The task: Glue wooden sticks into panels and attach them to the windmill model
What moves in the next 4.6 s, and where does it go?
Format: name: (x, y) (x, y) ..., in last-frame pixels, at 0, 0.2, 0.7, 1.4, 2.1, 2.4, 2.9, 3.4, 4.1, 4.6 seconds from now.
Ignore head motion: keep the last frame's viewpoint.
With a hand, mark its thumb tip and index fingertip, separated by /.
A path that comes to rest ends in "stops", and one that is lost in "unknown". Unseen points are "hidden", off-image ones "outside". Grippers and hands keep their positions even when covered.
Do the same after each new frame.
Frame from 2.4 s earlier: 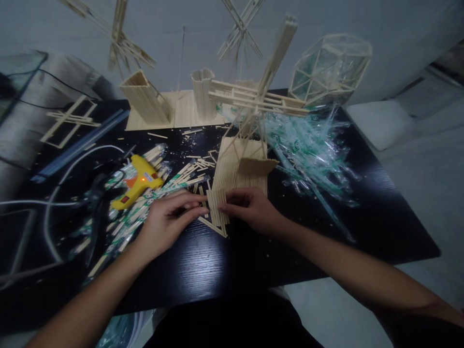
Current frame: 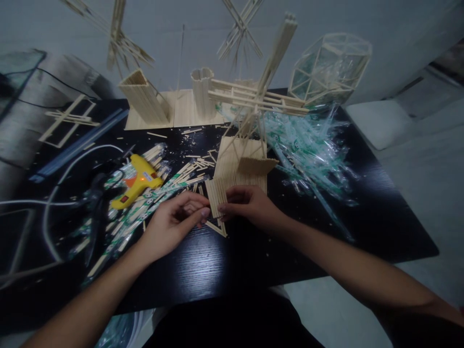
small panel of glued wooden sticks: (217, 197) (217, 197) (216, 206) (201, 194) (181, 175) (183, 177) stops
left hand: (210, 210)/(209, 204) (213, 222)/(204, 180) (212, 227)/(207, 187) (200, 215)/(194, 183) (159, 172)/(201, 187) (159, 172)/(202, 191) (161, 174)/(203, 191) (163, 174)/(202, 191) stops
right hand: (217, 214)/(222, 204) (217, 214)/(222, 203) (216, 220)/(220, 213) (218, 201)/(217, 207) (217, 227)/(220, 206) (216, 228)/(220, 211) (216, 229)/(222, 208) (218, 224)/(223, 204) stops

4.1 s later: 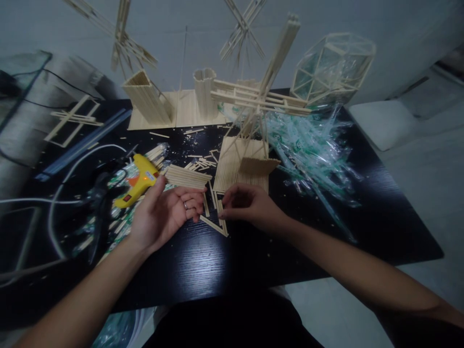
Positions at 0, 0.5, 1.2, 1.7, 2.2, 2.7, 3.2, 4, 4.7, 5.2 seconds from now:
small panel of glued wooden sticks: (187, 178) (187, 178) (216, 204) (219, 207) (222, 207) (225, 192) (226, 189) (229, 187) (228, 189) (226, 193)
yellow hot glue gun: (142, 178) (142, 178) (142, 178) (142, 178) (142, 178) (144, 175) (136, 161) (172, 193) (173, 192) (171, 187)
left hand: (167, 174)/(205, 190) (169, 173)/(204, 189) (212, 230)/(203, 185) (216, 228)/(208, 189) (216, 233)/(212, 186) (151, 184)/(134, 173) (145, 176)/(133, 161) (167, 195)/(175, 215) (171, 193)/(173, 216) (169, 188)/(170, 214)
right hand: (219, 224)/(226, 206) (219, 223)/(225, 206) (222, 204)/(220, 201) (219, 201)/(220, 206) (215, 212)/(226, 213) (223, 196)/(223, 192) (225, 193)/(226, 191) (228, 189)/(228, 190) (227, 191)/(228, 193) (225, 200)/(227, 196)

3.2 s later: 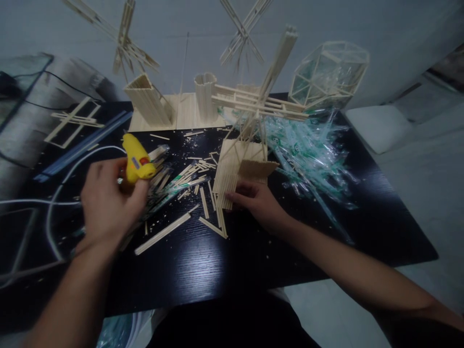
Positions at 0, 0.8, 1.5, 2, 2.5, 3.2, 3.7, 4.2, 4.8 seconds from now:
yellow hot glue gun: (136, 162) (172, 195) (173, 193) (171, 189) (167, 184) (156, 172) (166, 181) (162, 183) (162, 183)
left hand: (145, 177)/(133, 163) (167, 196)/(174, 217) (171, 194)/(173, 218) (169, 189)/(170, 215) (164, 183)/(167, 209) (162, 180)/(153, 175) (162, 192)/(159, 176) (204, 209)/(202, 184) (215, 211)/(214, 183)
right hand: (225, 195)/(225, 193) (227, 191)/(227, 192) (227, 193)/(227, 195) (225, 201)/(227, 198) (224, 202)/(224, 202) (227, 194)/(225, 193) stops

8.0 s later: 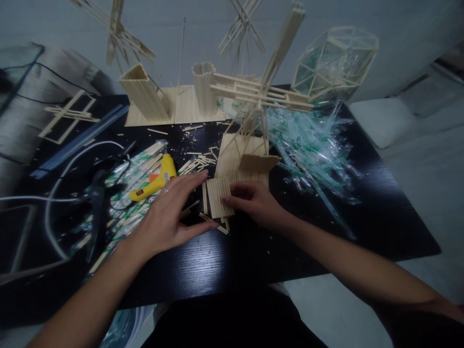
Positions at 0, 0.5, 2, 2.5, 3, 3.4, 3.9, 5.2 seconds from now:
small panel of glued wooden sticks: (220, 197) (221, 199) (222, 201) (222, 203) (222, 203) (221, 206) (221, 206) (222, 192)
left hand: (215, 222)/(211, 177) (213, 220)/(212, 188) (212, 222)/(217, 199) (212, 224)/(216, 200) (215, 228)/(214, 192) (216, 227)/(214, 190) (216, 228)/(214, 189) (197, 207)/(192, 177)
right hand: (220, 201)/(222, 200) (219, 205)/(222, 201) (221, 203)/(216, 200) (221, 205)/(217, 202) (220, 205)/(218, 204) (221, 210)/(220, 207) (220, 210)/(220, 209) (226, 191)/(228, 189)

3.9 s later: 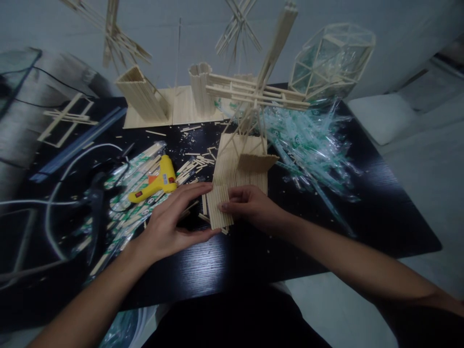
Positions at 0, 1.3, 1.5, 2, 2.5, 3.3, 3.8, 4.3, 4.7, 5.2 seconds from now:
small panel of glued wooden sticks: (220, 207) (220, 192) (221, 187) (222, 183) (226, 180) (227, 180) (227, 181) (231, 175) (229, 179) (235, 180)
yellow hot glue gun: (160, 181) (160, 181) (163, 175) (162, 177) (151, 171) (167, 183) (166, 176) (166, 175) (168, 188) (170, 207)
left hand: (215, 228)/(212, 190) (196, 208)/(190, 178) (157, 174)/(155, 181) (163, 185)/(158, 173) (166, 181)/(168, 182) (172, 190)/(181, 200) (174, 184)/(178, 187) (174, 183)/(177, 189) (166, 197)/(175, 207) (178, 214)/(181, 215)
right hand: (218, 210)/(219, 209) (224, 192)/(227, 190) (226, 186)/(228, 185) (227, 182)/(228, 180) (232, 178)/(231, 176) (233, 177)/(230, 178) (232, 178)/(229, 176) (233, 178)/(236, 174) (234, 179)/(232, 173) (235, 189)/(231, 168)

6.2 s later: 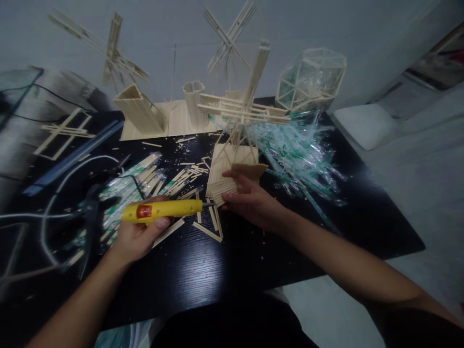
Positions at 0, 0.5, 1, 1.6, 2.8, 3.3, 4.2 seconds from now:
small panel of glued wooden sticks: (224, 189) (223, 191) (222, 192) (222, 193) (215, 201) (225, 174) (228, 178)
yellow hot glue gun: (162, 209) hidden hidden (155, 199) (139, 203) stops
right hand: (224, 200)/(225, 176) (224, 200)/(224, 177) (224, 201)/(223, 179) (224, 203)/(222, 180) (217, 202)/(223, 195) (262, 165)/(257, 166) (257, 173)/(250, 164)

